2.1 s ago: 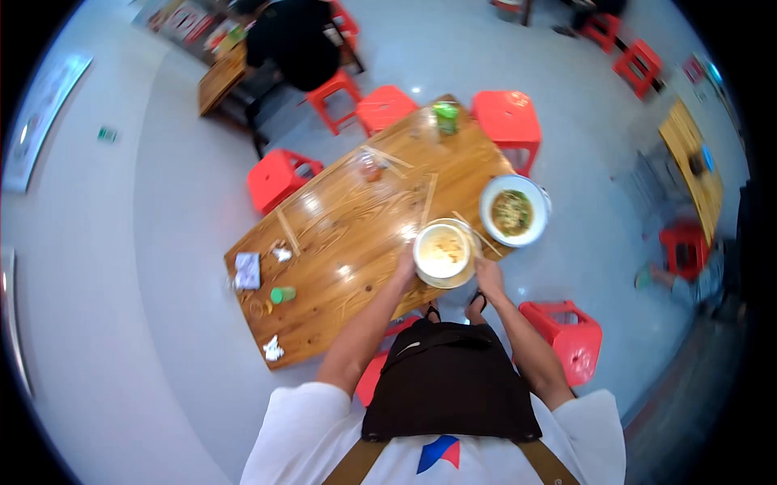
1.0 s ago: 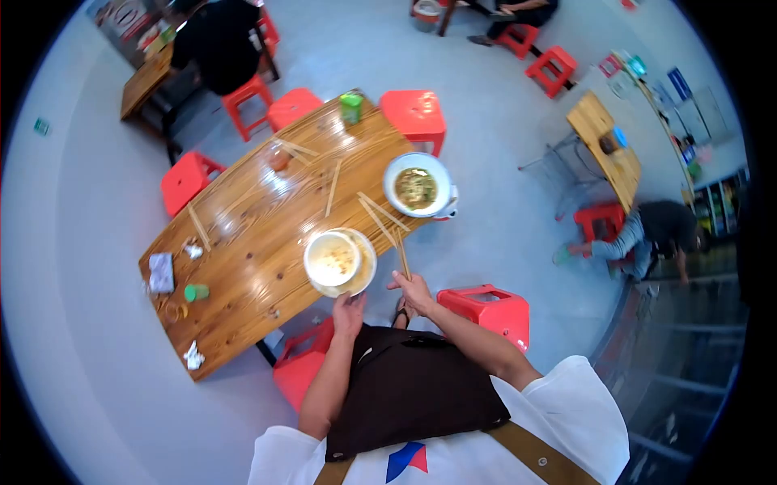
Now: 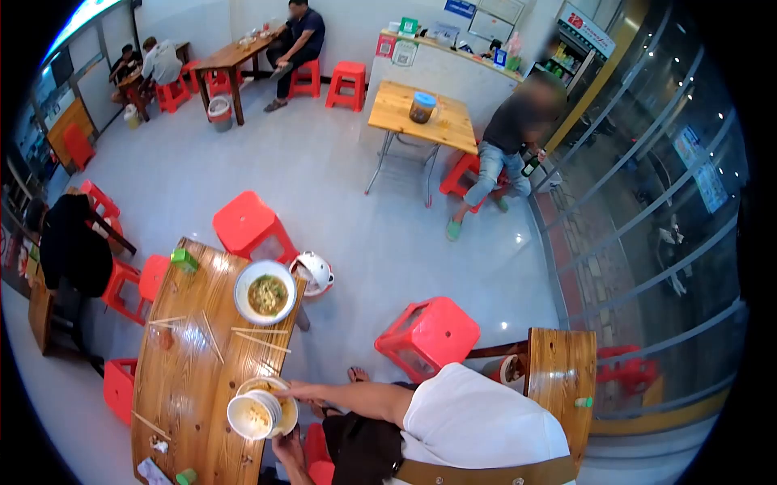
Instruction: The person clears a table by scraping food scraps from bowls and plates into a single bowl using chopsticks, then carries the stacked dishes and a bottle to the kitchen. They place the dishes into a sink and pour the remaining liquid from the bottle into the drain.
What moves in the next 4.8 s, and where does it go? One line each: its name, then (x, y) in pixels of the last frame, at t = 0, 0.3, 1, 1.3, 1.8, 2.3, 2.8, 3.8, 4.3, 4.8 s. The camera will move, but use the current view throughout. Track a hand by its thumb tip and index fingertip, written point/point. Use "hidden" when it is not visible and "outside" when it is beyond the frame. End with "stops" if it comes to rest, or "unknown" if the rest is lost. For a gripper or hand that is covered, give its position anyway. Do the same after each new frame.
stack of small white bowls: (253, 415) (255, 416) (263, 412) (287, 397) (351, 340) (416, 272) (408, 224) (348, 120) (312, 83) (239, 70)
wide white bowl with orange sauce residue: (267, 406) (267, 408) (277, 405) (298, 392) (356, 350) (394, 289) (389, 238) (350, 128) (305, 94) (236, 77)
blue-rimmed white soup bowl: (265, 292) (265, 292) (265, 292) (265, 292) (265, 292) (265, 292) (266, 296) (276, 179) (245, 121) (196, 113)
pair of wooden chopsticks: (274, 390) (277, 384) (302, 367) (315, 357) (383, 314) hidden hidden hidden hidden hidden
left hand: (277, 435)/(274, 422) (228, 429)/(234, 421) (241, 404)/(253, 394) (264, 389)/(268, 379) (313, 321)/(325, 320) (261, 324)/(260, 327) (257, 321)/(257, 313) (277, 198)/(275, 198) (248, 128)/(248, 129) (199, 116)/(199, 120)
right hand: (272, 393)/(277, 397) (273, 389)/(277, 393) (288, 393)/(289, 396) (314, 382)/(314, 386) (384, 341)/(377, 344) (428, 284)/(414, 293) (424, 237)/(412, 244) (370, 125)/(368, 132) (321, 85)/(318, 91) (249, 68)/(248, 72)

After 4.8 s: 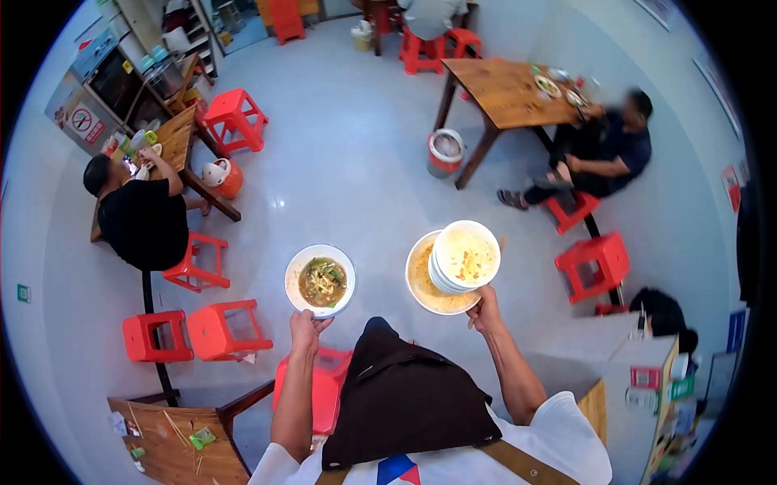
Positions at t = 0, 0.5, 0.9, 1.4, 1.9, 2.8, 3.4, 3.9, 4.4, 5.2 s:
stack of small white bowls: (464, 257) (403, 94) (343, 39) (299, 11) (270, 2) outside outside outside outside outside
wide white bowl with orange sauce residue: (442, 273) (386, 111) (331, 52) (290, 21) (265, 10) (235, 4) outside outside outside outside
blue-rimmed white soup bowl: (321, 280) (283, 131) (258, 76) (239, 46) (226, 31) (213, 17) (222, 4) outside outside (220, 1)
left hand: (311, 311)/(314, 304) (278, 151)/(281, 152) (255, 89)/(257, 91) (237, 52)/(237, 54) (224, 36)/(225, 37) (211, 20)/(212, 22) (218, 6)/(220, 8) outside outside (220, 2)/(219, 3)
right hand: (477, 281)/(468, 289) (411, 109)/(404, 114) (349, 46)/(345, 51) (301, 15)/(299, 18) (273, 5)/(272, 7) (241, 0)/(240, 2) outside outside outside outside

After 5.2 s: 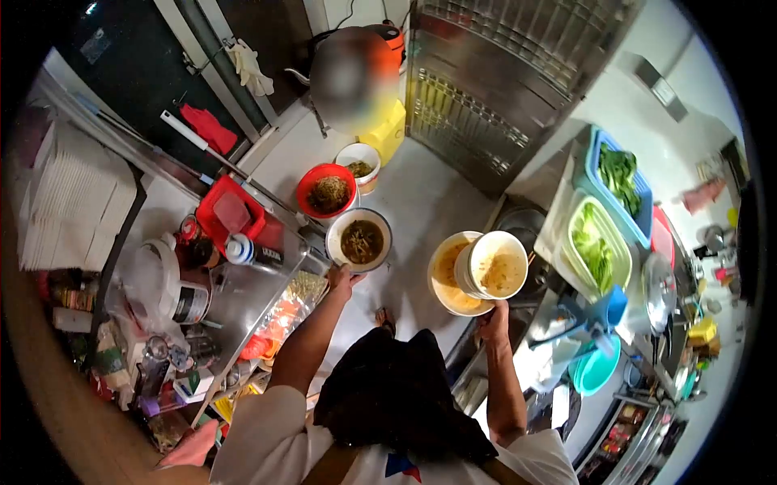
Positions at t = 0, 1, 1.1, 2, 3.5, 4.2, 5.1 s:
stack of small white bowls: (493, 266) (461, 160) (458, 163) (455, 195) outside outside (692, 377)
wide white bowl with orange sauce residue: (464, 274) (438, 162) (434, 165) (449, 183) outside outside (690, 373)
blue-rimmed white soup bowl: (359, 240) (301, 185) (299, 185) (397, 165) outside (627, 439) (661, 274)
pair of wooden chopsticks: hidden hidden hidden (494, 197) outside outside (701, 372)
left hand: (348, 264)/(348, 257) (289, 200)/(287, 190) (295, 198)/(287, 194) (383, 180)/(385, 182) (523, 484)/(524, 482) (616, 447)/(618, 439) (659, 287)/(654, 283)
right hand: (493, 292)/(486, 296) (464, 170)/(458, 172) (462, 172)/(456, 175) (471, 206)/(464, 207) outside outside (690, 385)/(688, 382)

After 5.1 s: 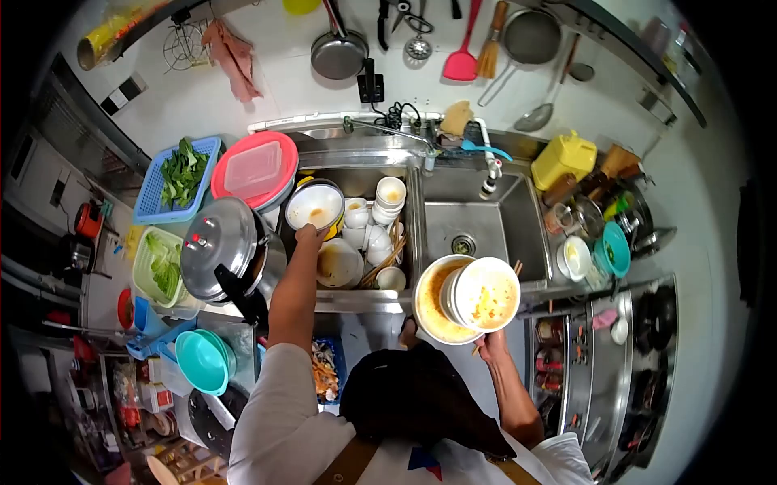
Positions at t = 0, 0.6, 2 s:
stack of small white bowls: (483, 295) (370, 236) (363, 246)
wide white bowl with orange sauce residue: (452, 299) (366, 240) (322, 248)
pair of wooden chopsticks: (516, 269) (402, 217) (389, 212)
left hand: (312, 225)/(310, 226) (319, 213)/(340, 218) (335, 236)/(345, 233)
right hand: (489, 311)/(477, 309) (398, 240)/(397, 244) (377, 228)/(372, 238)

